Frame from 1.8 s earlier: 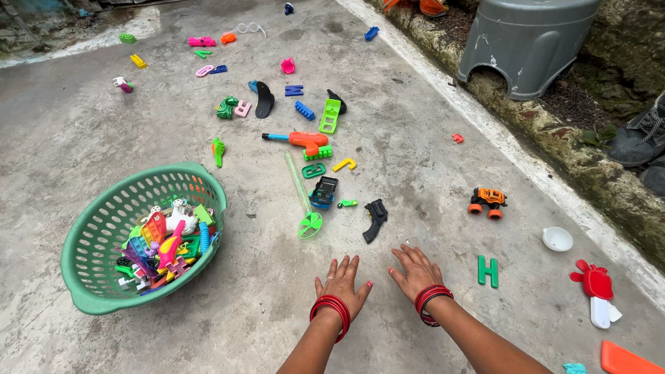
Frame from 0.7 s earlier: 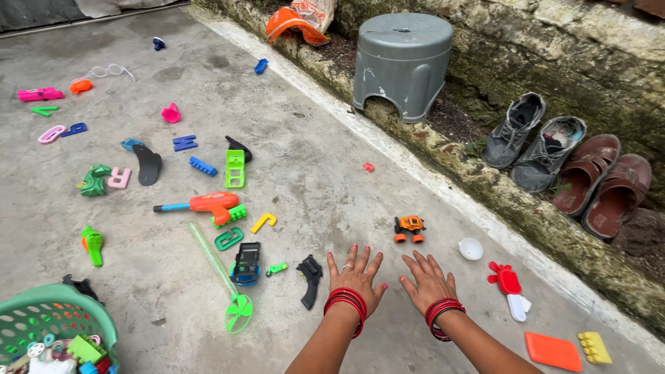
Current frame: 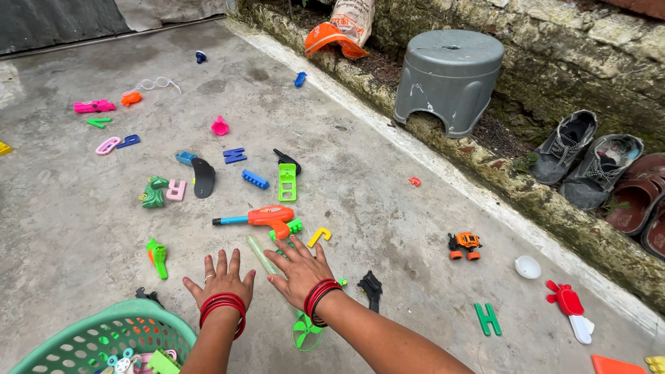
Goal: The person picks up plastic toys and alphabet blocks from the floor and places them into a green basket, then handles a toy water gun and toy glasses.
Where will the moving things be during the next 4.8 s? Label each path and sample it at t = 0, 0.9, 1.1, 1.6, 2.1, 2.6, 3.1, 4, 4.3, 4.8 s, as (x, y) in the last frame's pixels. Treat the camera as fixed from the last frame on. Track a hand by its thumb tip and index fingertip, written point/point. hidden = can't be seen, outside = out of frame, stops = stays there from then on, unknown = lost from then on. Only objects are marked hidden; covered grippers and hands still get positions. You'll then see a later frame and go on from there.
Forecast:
pale yellow building block: (656, 365) (656, 365) (656, 365) (658, 363) (659, 360) (574, 314) (492, 292) (282, 357) outside outside
black toy pistol: (371, 289) (371, 289) (371, 289) (371, 289) (371, 289) (371, 289) (371, 289) (371, 289) (371, 289) (382, 296)
left hand: (253, 275)/(237, 252) (527, 290)/(519, 261) (577, 315)/(569, 286) outside/(657, 354) outside/(657, 365) (585, 330)/(563, 303) (494, 300)/(479, 278) (170, 349)/(150, 340) (259, 290)/(248, 271) (377, 282)/(365, 283)
right hand: (272, 282)/(269, 255) (530, 274)/(527, 253) (576, 296)/(573, 276) (645, 346)/(650, 335) outside (588, 320)/(580, 302) (505, 285)/(492, 277) (307, 334)/(299, 326) (383, 302)/(379, 300) (393, 282)/(392, 277)

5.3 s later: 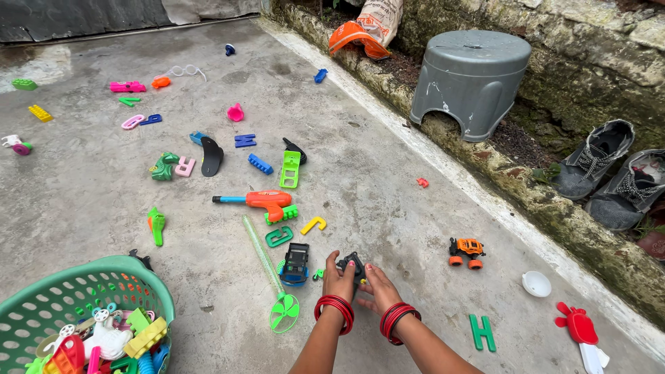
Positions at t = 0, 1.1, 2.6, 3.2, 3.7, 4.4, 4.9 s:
black toy pistol: (351, 269) (145, 328) stops
black and blue toy truck: (295, 264) (295, 264) (134, 288) (107, 308) stops
green fan wand toy: (272, 277) (272, 277) (272, 277) (262, 277) (265, 274) (229, 256) (53, 318)
left hand: (351, 264)/(338, 254) (193, 259)/(185, 245) (96, 299)/(95, 290) (259, 255)/(251, 255) (273, 264)/(268, 274) (240, 242)/(241, 250) (92, 309)/(57, 320)
right hand: (369, 265)/(367, 264) (303, 284)/(299, 282) (207, 282)/(198, 286) (299, 279)/(305, 279) (280, 311)/(281, 296) (253, 285)/(244, 269) (152, 372)/(149, 344)

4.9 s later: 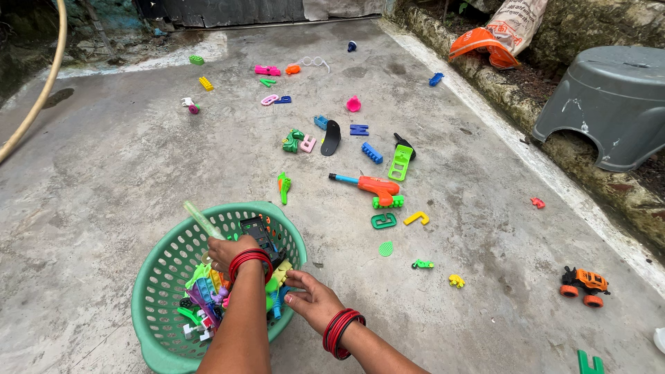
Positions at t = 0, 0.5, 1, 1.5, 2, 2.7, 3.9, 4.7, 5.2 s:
green fan wand toy: (218, 238) (221, 261) stops
small green toy scooter: (422, 265) (422, 265) (422, 265) (421, 282) hidden hidden hidden hidden hidden
small yellow toy animal: (456, 280) (456, 280) (456, 280) (456, 280) (456, 280) (456, 280) (396, 266) hidden hidden
left hand: (242, 239)/(217, 241) (340, 215)/(325, 204) (405, 243)/(403, 254) (415, 255)/(417, 277) (330, 213)/(320, 229) (407, 241)/(403, 253) (396, 237)/(393, 250) (398, 229)/(390, 234) (511, 266)/(501, 274)
right hand: (289, 299)/(287, 277) (388, 294)/(384, 284) (424, 277)/(432, 260) (425, 288)/(425, 278) (337, 264)/(330, 251) (446, 295)/(450, 282) (397, 274)/(399, 260) (446, 293)/(444, 281) (600, 282)/(606, 282)

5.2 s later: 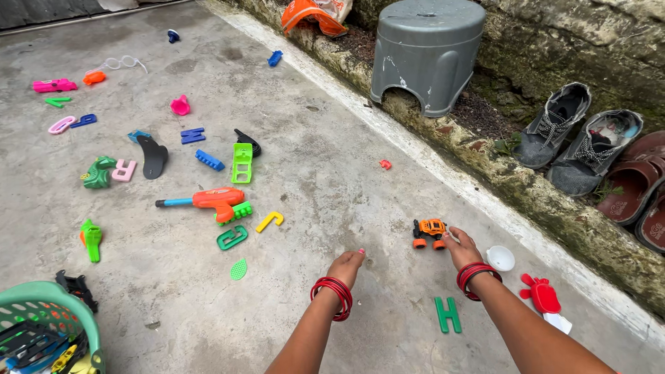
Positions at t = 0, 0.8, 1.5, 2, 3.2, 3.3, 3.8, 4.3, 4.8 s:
orange toy monster truck: (430, 233) (401, 266) (202, 304) hidden (330, 263) stops
green letter H: (448, 315) (448, 315) (448, 315) (448, 315) (448, 315) (454, 314) (406, 328) (242, 294) (398, 234)
left hand: (362, 251)/(361, 258) (391, 264)/(381, 262) (183, 307)/(180, 303) (72, 358)/(15, 352) (446, 320)/(414, 305) (453, 319)/(422, 306) (391, 304)/(386, 310) (239, 287)/(235, 278) outside
right hand: (444, 234)/(451, 229) (404, 255)/(400, 251) (204, 294)/(194, 293) (210, 343)/(216, 336) (457, 306)/(459, 290) (453, 306)/(459, 285) (399, 318)/(397, 303) (232, 300)/(232, 276) outside/(112, 371)

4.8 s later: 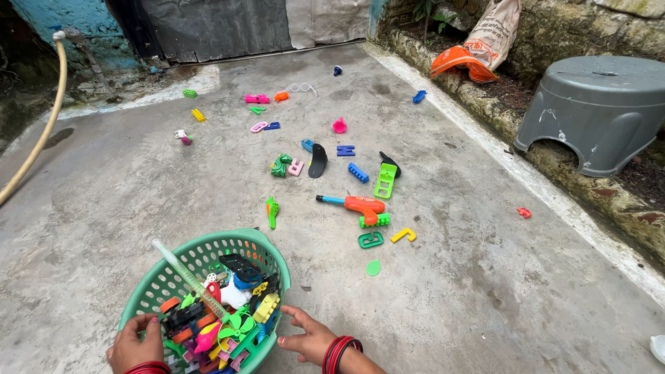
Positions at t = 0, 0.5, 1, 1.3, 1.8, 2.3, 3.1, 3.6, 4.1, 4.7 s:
green plastic basket: (206, 303) (227, 301) (398, 291) (467, 272) (480, 271) (478, 265) (477, 269) (492, 275) (504, 306) (453, 293)
left hand: (159, 321)/(150, 319) (158, 321)/(140, 329) (342, 281)/(339, 278) (411, 263)/(406, 262) (425, 269)/(403, 244) (449, 264)/(416, 239) (493, 324)/(430, 268) (485, 327)/(430, 267) (449, 312)/(423, 257) (399, 310)/(377, 285)
right hand: (280, 340)/(284, 308) (294, 331)/(301, 309) (478, 308)/(477, 292) (551, 291)/(551, 272) (568, 282)/(566, 261) (561, 275)/(556, 249) (555, 272)/(545, 241) (562, 295)/(596, 264) (572, 355)/(603, 329) (531, 322)/(550, 287)

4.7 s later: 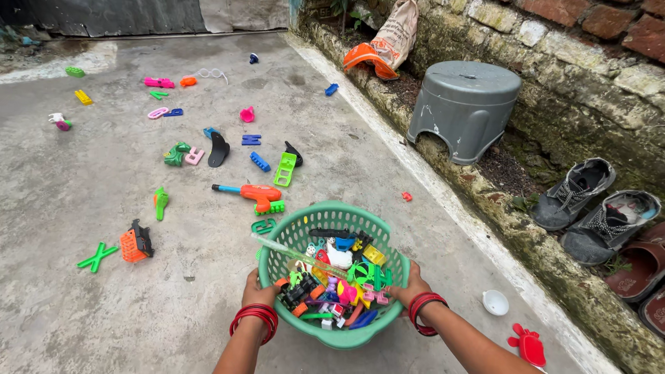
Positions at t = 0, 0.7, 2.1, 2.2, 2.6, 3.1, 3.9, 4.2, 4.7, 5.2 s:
green plastic basket: (332, 272) (403, 252) stops
small white toy cup: (496, 302) (496, 302) (407, 263) (416, 263) stops
red and white clapper toy: (530, 348) (530, 348) (530, 348) (530, 348) (530, 348) (519, 346) (408, 252) stops
left hand: (280, 292)/(263, 270) (365, 282)/(339, 270) (425, 278)/(390, 274) (442, 282)/(406, 274) (517, 310)/(493, 295) (506, 330)/(498, 332) (421, 269)/(411, 256) (442, 316)/(438, 309) (491, 351)/(481, 349) (480, 366)/(472, 366)
right hand: (388, 290)/(407, 260) (456, 263)/(461, 240) (443, 261)/(432, 256) (459, 265)/(446, 262) (514, 293)/(506, 303) (498, 331)/(497, 327) (451, 267)/(444, 252) (476, 308)/(465, 305) outside/(510, 373) outside/(522, 363)

